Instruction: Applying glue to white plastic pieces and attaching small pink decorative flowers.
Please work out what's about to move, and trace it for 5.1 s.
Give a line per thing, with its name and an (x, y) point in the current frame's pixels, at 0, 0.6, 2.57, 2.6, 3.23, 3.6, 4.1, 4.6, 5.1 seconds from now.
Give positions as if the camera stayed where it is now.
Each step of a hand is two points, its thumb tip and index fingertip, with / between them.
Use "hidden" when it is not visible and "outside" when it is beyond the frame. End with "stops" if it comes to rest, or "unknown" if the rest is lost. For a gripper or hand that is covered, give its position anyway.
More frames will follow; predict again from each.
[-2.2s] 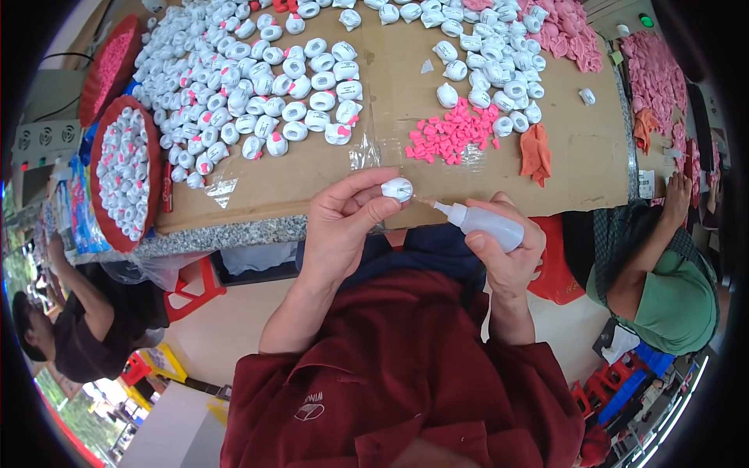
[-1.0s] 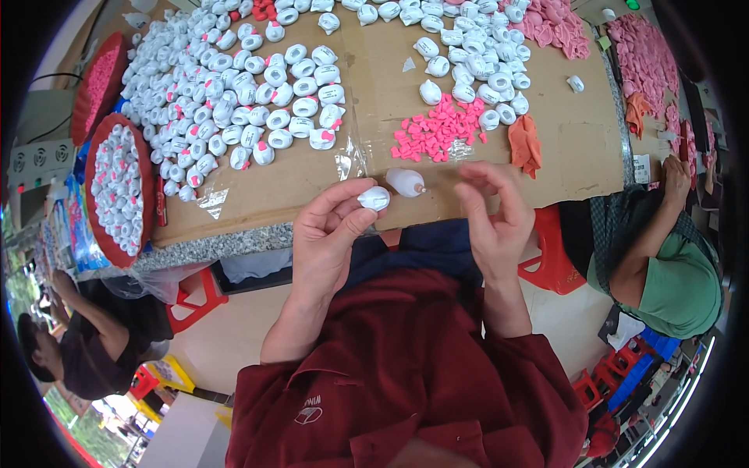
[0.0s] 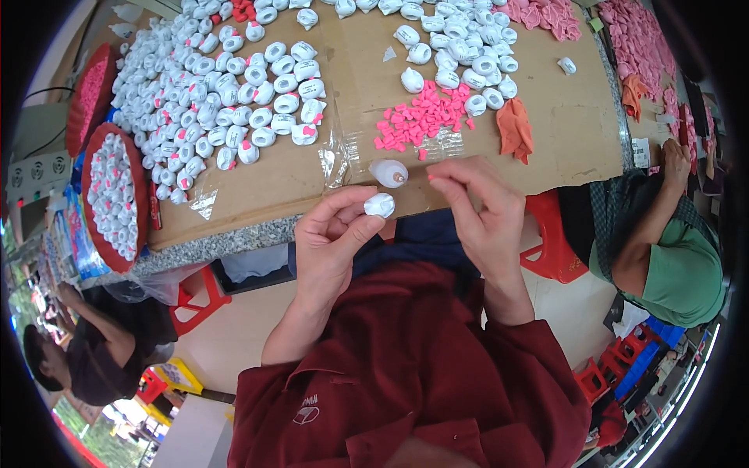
translucent glue bottle: (390, 173) (390, 173) (461, 205) (463, 204) (448, 188) (449, 214) (458, 205) (401, 166) (397, 165)
white plastic piece: (379, 206) (397, 217) (298, 140) stops
white plastic piece: (412, 81) (412, 81) (364, 170) (364, 169) (356, 181) (352, 178) (352, 179) (355, 196) (375, 206)
small pink decoration: (431, 177) (408, 218) (302, 144) stops
left hand: (375, 220)/(371, 189) (392, 230)/(390, 207) (360, 176)/(366, 149) (359, 176)/(365, 148) (357, 196)/(355, 157) (352, 193)/(345, 161) (351, 193)/(347, 161) (349, 209)/(350, 180) (370, 217)/(373, 188)
right hand: (441, 180)/(438, 168) (422, 215)/(422, 203) (442, 220)/(451, 188) (442, 219)/(452, 187) (434, 205)/(446, 165) (431, 230)/(440, 194) (440, 225)/(447, 187) (415, 182)/(420, 155) (435, 157)/(430, 146)

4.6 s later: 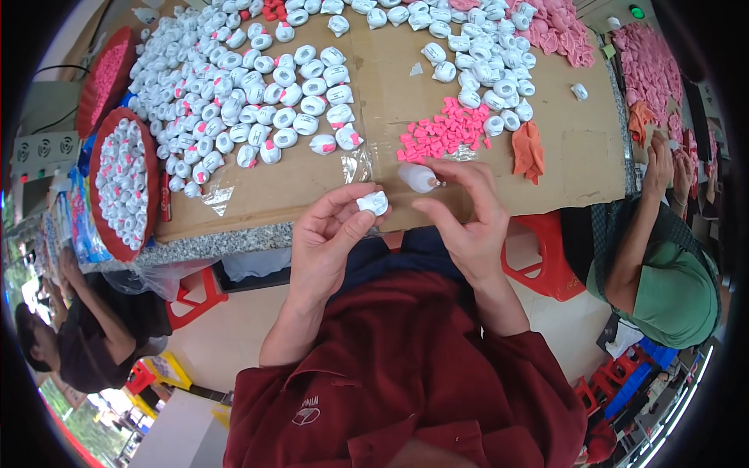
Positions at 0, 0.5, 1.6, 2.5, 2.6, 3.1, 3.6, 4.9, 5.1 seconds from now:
translucent glue bottle: (419, 178) (415, 177) (415, 177) (478, 192) (501, 195) (496, 190) (499, 214) (484, 224) (474, 210)
white plastic piece: (373, 204) (393, 215) (411, 229) (332, 171) stops
white plastic piece: (434, 53) (434, 53) (434, 53) (440, 51) (440, 51) (443, 50) (381, 142) (382, 203) (381, 204)
small pink decoration: hidden (435, 163) (421, 229) hidden hidden hidden hidden hidden hidden
left hand: (366, 216)/(368, 187) (386, 225)/(390, 197) (405, 241)/(407, 221) (423, 52)/(441, 40) (413, 49)/(426, 35) (434, 54)/(455, 39) (374, 151)/(377, 114) (380, 218)/(375, 185) (380, 221)/(377, 188)
right hand: (430, 194)/(438, 168) (451, 172)/(447, 160) (429, 227)/(430, 219) (460, 204)/(484, 173) (478, 206)/(498, 175) (482, 196)/(494, 167) (489, 222)/(504, 185) (463, 241)/(472, 207) (453, 224)/(467, 188)

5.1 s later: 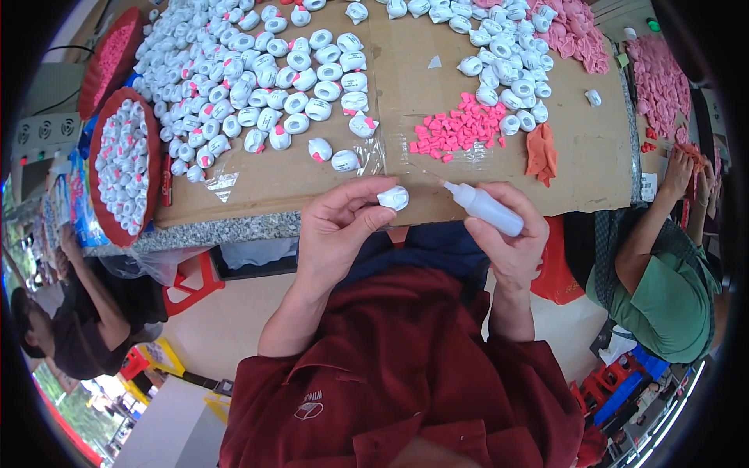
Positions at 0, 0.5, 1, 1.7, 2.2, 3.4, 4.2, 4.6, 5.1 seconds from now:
translucent glue bottle: (487, 209) (426, 181) (426, 181) (426, 181) (426, 181) (497, 237) (498, 230) (429, 173) (414, 168)
white plastic piece: (393, 198) (388, 206) (410, 214) (423, 224) (375, 178) (329, 132) stops
white plastic piece: (470, 67) (470, 67) (470, 67) (470, 67) (470, 67) (398, 192) (396, 195) (395, 201) (393, 204)
small pink decoration: hidden hidden (447, 185) (432, 227) (384, 178) (327, 124) stops
left hand: (391, 215)/(390, 180) (385, 221)/(382, 189) (405, 229)/(407, 198) (421, 233)/(431, 210) (379, 199)/(382, 177) (382, 202)/(389, 169) (380, 205)/(388, 175) (385, 218)/(384, 183) (381, 218)/(382, 187)
right hand: (465, 222)/(481, 186) (467, 175)/(471, 160) (459, 186)/(460, 181) (443, 225)/(449, 220) (441, 213)/(451, 205) (472, 249)/(486, 213) (471, 240)/(486, 210) (431, 191)/(442, 159) (445, 160)/(444, 150)

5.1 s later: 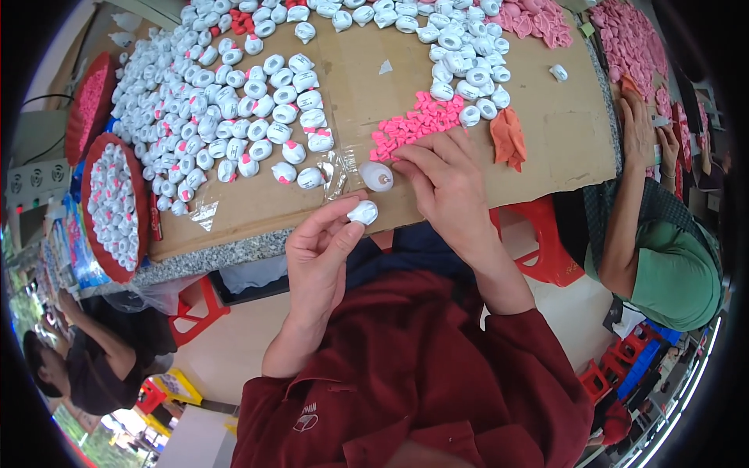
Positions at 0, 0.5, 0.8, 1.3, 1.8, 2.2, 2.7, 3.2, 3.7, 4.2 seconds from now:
translucent glue bottle: (376, 175) (376, 175) (376, 175) (376, 175) (446, 177) (490, 197) (463, 220) (457, 214) (433, 187) (393, 178)
white plastic piece: (363, 213) (387, 218) (395, 227) (352, 194) (293, 131) stops
white plastic piece: (441, 91) (441, 91) (441, 91) (441, 91) (442, 92) (410, 118) (357, 189) (357, 192) (356, 195) (362, 210)
small pink decoration: (393, 158) (396, 217) (403, 224) (359, 198) hidden hidden hidden hidden hidden hidden
left hand: (354, 228)/(350, 197) (384, 234)/(378, 214) (389, 241)/(387, 221) (342, 208)/(342, 193) (438, 97)/(436, 78) (407, 124)/(409, 101) (347, 200)/(353, 167) unknown
right hand: (410, 162)/(407, 152) (409, 223)/(412, 213) (405, 227)/(412, 213) (392, 224)/(402, 203) (437, 192)/(454, 161) (479, 210)/(491, 171) (444, 233)/(453, 196) (440, 228)/(448, 197) (419, 202)/(429, 162) (467, 153)/(472, 138)

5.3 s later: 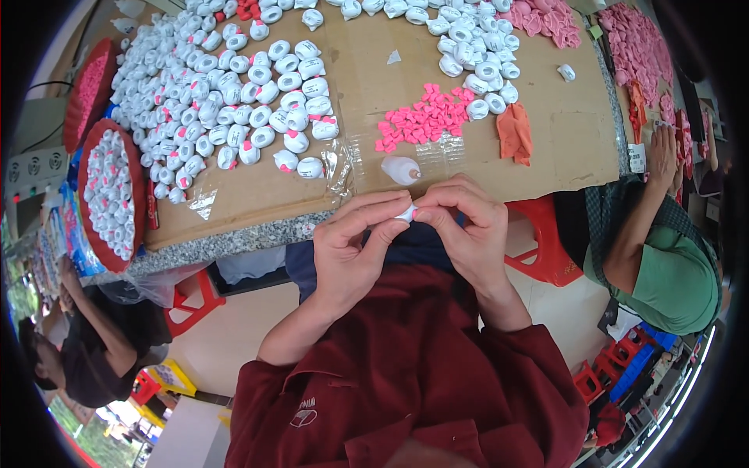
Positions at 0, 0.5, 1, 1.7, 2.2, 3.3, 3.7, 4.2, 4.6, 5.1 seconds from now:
translucent glue bottle: (401, 170) (401, 170) (426, 175) (479, 204) hidden (400, 169) stops
white plastic piece: (405, 214) (299, 117) (307, 93) stops
white plastic piece: (351, 9) (351, 9) (354, 12) (369, 167) (367, 170) (356, 195) (381, 203) (393, 207) (404, 218) (404, 211)
small pink decoration: hidden hidden hidden hidden hidden hidden (449, 138) (417, 200) (423, 210) (437, 208)
left hand: (399, 223)/(405, 202) (303, 131)/(302, 111) (353, 16)/outside (363, 180)/(358, 144) (360, 183)/(359, 153) (353, 210)/(347, 185) (371, 216)/(367, 192) (391, 226)/(383, 198) (397, 232)/(397, 212) (397, 226)/(389, 199)
right hand: (420, 213)/(422, 205) (407, 190)/(422, 168) (414, 185)/(430, 159) (456, 218)/(469, 188) unknown

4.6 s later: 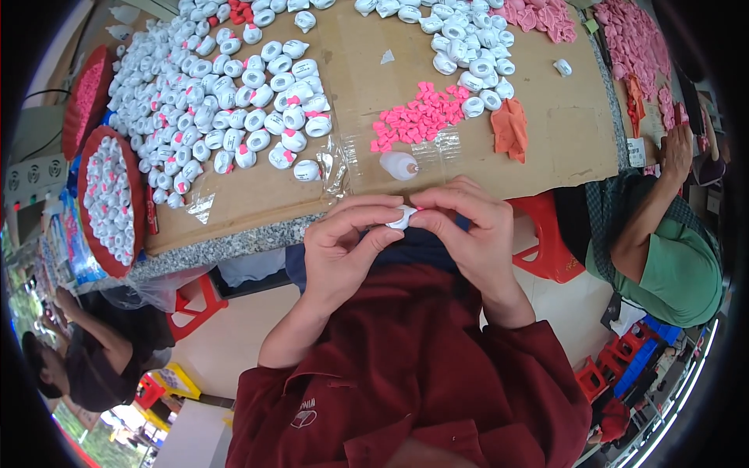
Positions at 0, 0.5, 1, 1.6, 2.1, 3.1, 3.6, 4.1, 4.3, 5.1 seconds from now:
small pink decoration: (418, 209) (432, 207) (436, 205) (420, 217) (438, 177) stops
small pink decoration: hidden hidden hidden hidden hidden (424, 143) (422, 205) (418, 213) (420, 219) (405, 222)
left hand: (394, 232)/(393, 212) (394, 225)/(385, 199) (395, 226)/(391, 200) (399, 226)/(401, 204) (397, 226)/(393, 204) (382, 226)/(380, 203) (397, 227)/(383, 201) (400, 235)/(396, 213) (402, 231)/(399, 212) (400, 228)/(390, 203)
right hand: (424, 218)/(423, 200) (435, 209)/(433, 195) (443, 204)/(440, 193) (424, 223)/(429, 208) (476, 150)/(477, 146) (438, 145)/(438, 136) (430, 209)/(436, 205) (421, 216)/(429, 205) (423, 221)/(429, 208) (421, 219)/(423, 208)

